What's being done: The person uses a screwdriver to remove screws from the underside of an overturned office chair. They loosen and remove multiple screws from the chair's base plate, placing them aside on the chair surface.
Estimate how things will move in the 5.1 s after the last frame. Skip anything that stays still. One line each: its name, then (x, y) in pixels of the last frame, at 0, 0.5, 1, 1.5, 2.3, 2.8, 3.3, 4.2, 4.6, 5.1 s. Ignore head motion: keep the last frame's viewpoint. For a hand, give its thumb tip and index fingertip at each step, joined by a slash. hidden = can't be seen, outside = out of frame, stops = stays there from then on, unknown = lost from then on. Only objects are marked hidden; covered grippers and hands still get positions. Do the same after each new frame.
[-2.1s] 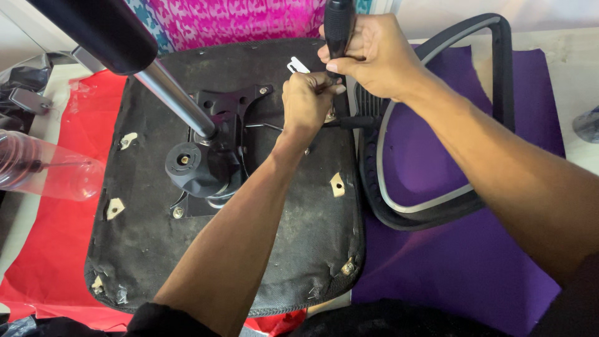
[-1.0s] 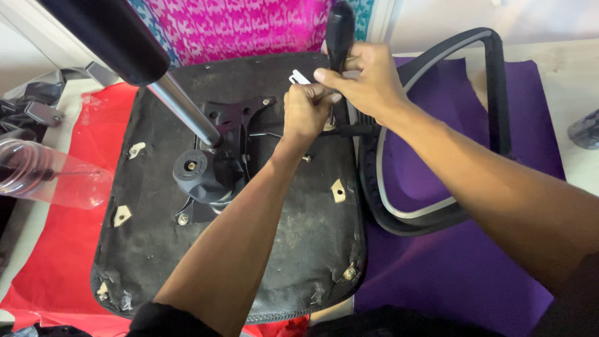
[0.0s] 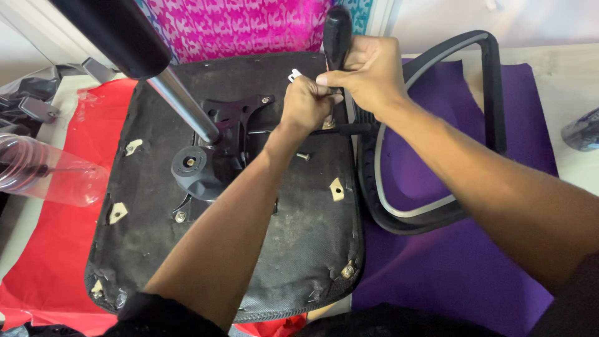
left hand: (337, 99)/(336, 101) (337, 96)/(331, 100) (339, 96)/(341, 97) (337, 93)/(334, 94) (335, 104)/(333, 96) (337, 95)/(330, 105) (338, 89)/(332, 87) (346, 98)/(343, 98) (336, 89)/(323, 98) (335, 95)/(327, 97)
right hand: (322, 76)/(327, 58) (324, 70)/(322, 45) (330, 77)/(326, 55) (324, 72)/(322, 51) (318, 82)/(309, 60) (324, 70)/(336, 66) (329, 65)/(324, 43) (309, 55)/(324, 67) (311, 60)/(318, 52) (313, 69)/(320, 53)

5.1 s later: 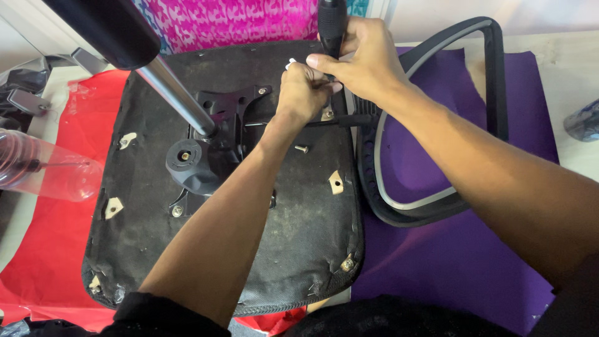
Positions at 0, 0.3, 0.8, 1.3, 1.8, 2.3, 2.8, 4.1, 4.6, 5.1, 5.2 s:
right hand: (313, 59)/(321, 43) (330, 62)/(328, 39) (318, 62)/(330, 39) (332, 68)/(319, 40) (326, 66)/(335, 51) (329, 69)/(316, 40) (326, 63)/(321, 37) (316, 73)/(319, 49) (329, 66)/(327, 36) (317, 63)/(323, 46) (317, 61)/(327, 51)

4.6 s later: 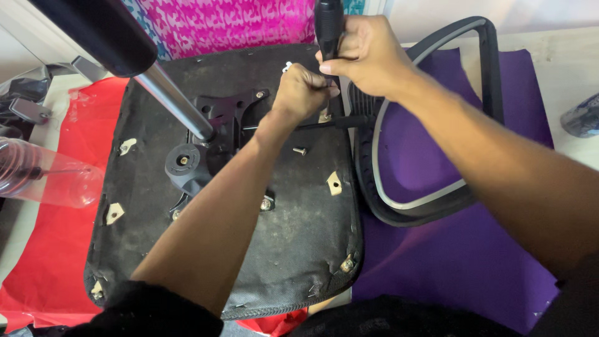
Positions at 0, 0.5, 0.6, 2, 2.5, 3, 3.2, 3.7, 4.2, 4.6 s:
left hand: (336, 91)/(335, 89) (332, 89)/(331, 85) (334, 87)/(331, 87) (337, 89)/(330, 92) (334, 91)/(327, 102) (331, 87)/(330, 93) (337, 90)/(327, 97) (332, 84)/(326, 81) (332, 90)/(331, 89) (329, 84)/(331, 80)
right hand: (323, 68)/(320, 39) (311, 66)/(317, 49) (312, 64)/(321, 53) (315, 67)/(332, 47) (329, 74)/(309, 35) (312, 62)/(316, 42) (317, 67)/(308, 40) (314, 60)/(324, 50) (323, 69)/(307, 45) (316, 64)/(314, 43)

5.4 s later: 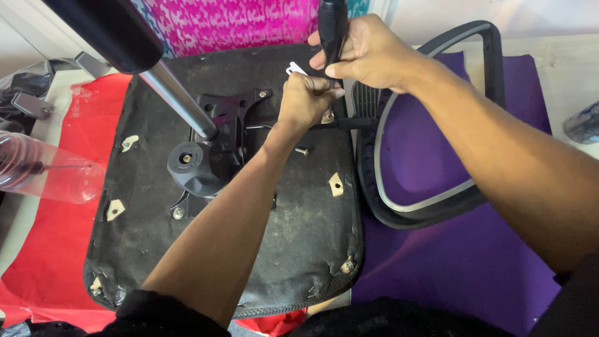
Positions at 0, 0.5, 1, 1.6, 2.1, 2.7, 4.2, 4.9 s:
right hand: (330, 71)/(314, 39) (323, 70)/(318, 45) (317, 67)/(316, 37) (335, 66)/(320, 41) (327, 63)/(336, 43) (334, 59)/(323, 38) (325, 74)/(313, 50) (322, 64)/(330, 38)

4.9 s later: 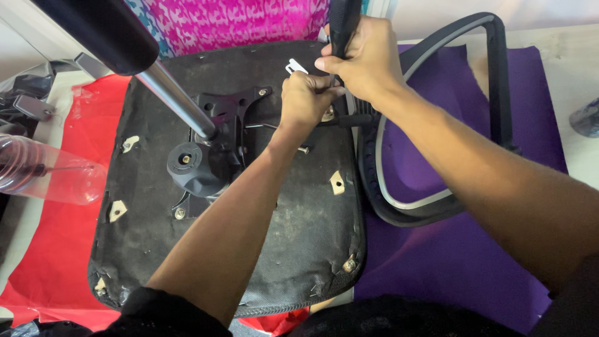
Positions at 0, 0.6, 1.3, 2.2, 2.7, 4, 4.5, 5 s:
black-handled screwdriver: (339, 47) (336, 46) (339, 50) (317, 41) (329, 43) (332, 43) (338, 47) (323, 46)
left hand: (341, 90)/(336, 86) (342, 90)/(333, 98) (341, 91)/(316, 102) (331, 89)/(327, 87) (337, 89)/(337, 89) (332, 83)/(334, 80) (336, 91)/(337, 89) (332, 89)/(330, 84)
right hand: (320, 61)/(328, 34) (320, 66)/(317, 46) (314, 65)/(322, 45) (311, 56)/(313, 41) (320, 63)/(315, 38) (312, 55)/(323, 44) (328, 69)/(312, 44) (320, 63)/(331, 54)

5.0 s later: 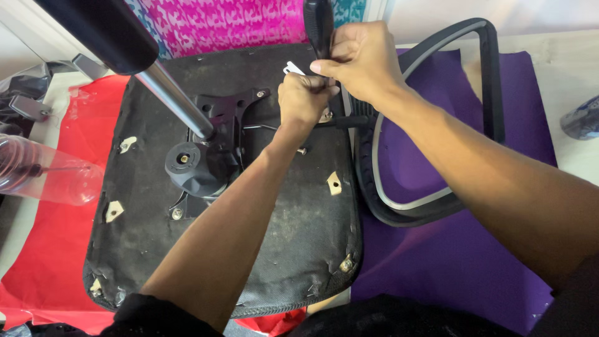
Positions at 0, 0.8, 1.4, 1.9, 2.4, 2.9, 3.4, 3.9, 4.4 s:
black-handled screwdriver: (322, 51) (327, 50) (333, 49) (335, 48) (341, 53) (331, 54) (341, 50) (333, 47) (336, 47)
left hand: (331, 93)/(329, 87) (335, 90)/(313, 99) (337, 95)/(338, 93) (339, 92)/(330, 93) (340, 96)/(342, 95) (338, 92)/(336, 87) (338, 93)/(337, 85) (336, 89)/(333, 89) (342, 93)/(335, 96)
right hand: (320, 67)/(331, 58) (313, 64)/(313, 47) (329, 70)/(316, 41) (319, 70)/(325, 47) (335, 75)/(319, 51) (319, 73)/(324, 53) (333, 73)/(320, 48) (318, 67)/(318, 39) (322, 69)/(325, 47)

